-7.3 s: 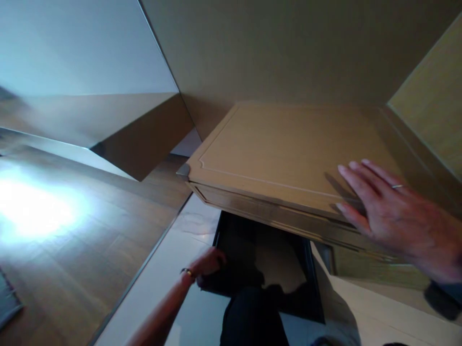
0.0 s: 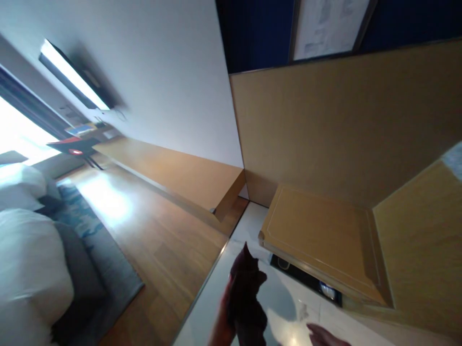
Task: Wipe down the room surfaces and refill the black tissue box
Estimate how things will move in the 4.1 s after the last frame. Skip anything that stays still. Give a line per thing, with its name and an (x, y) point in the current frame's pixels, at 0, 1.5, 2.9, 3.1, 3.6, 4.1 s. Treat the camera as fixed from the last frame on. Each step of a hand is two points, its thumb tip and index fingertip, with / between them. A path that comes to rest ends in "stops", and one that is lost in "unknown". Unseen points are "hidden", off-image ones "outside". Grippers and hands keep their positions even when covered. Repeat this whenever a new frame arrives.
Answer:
dark brown cleaning cloth: hidden (222, 114) (338, 55) (302, 72) (255, 123) (241, 150)

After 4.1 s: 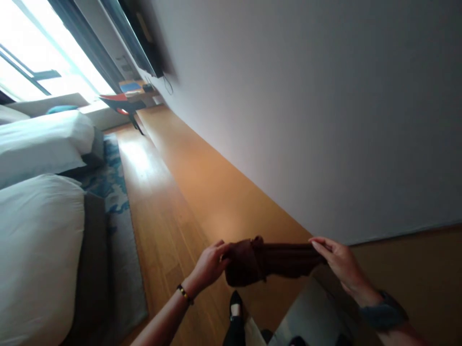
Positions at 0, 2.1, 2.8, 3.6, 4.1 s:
dark brown cleaning cloth: (269, 261) (285, 226) (304, 231) (305, 231) (306, 236)
left hand: (228, 260)/(227, 263) (289, 238)/(293, 233) (315, 239)/(315, 237) (313, 239)/(313, 240) (312, 244)/(312, 244)
right hand: (312, 242)/(308, 242) (294, 239)/(294, 233) (315, 240)/(310, 236) (316, 242)/(311, 238) (317, 245)/(311, 241)

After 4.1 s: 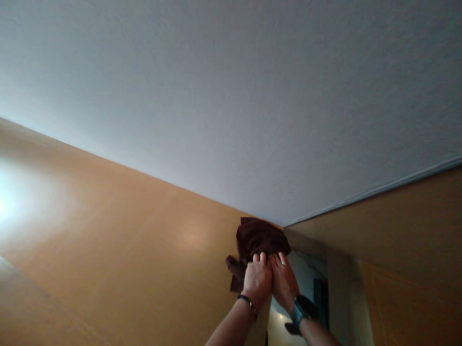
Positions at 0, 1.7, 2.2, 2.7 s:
dark brown cleaning cloth: (258, 246) (238, 299) (103, 286) (134, 343)
left hand: (269, 259)/(270, 256) (244, 342)/(252, 329) (106, 317)/(105, 297) outside
right hand: (275, 257)/(266, 250) (254, 329)/(238, 331) (113, 303)/(108, 289) outside

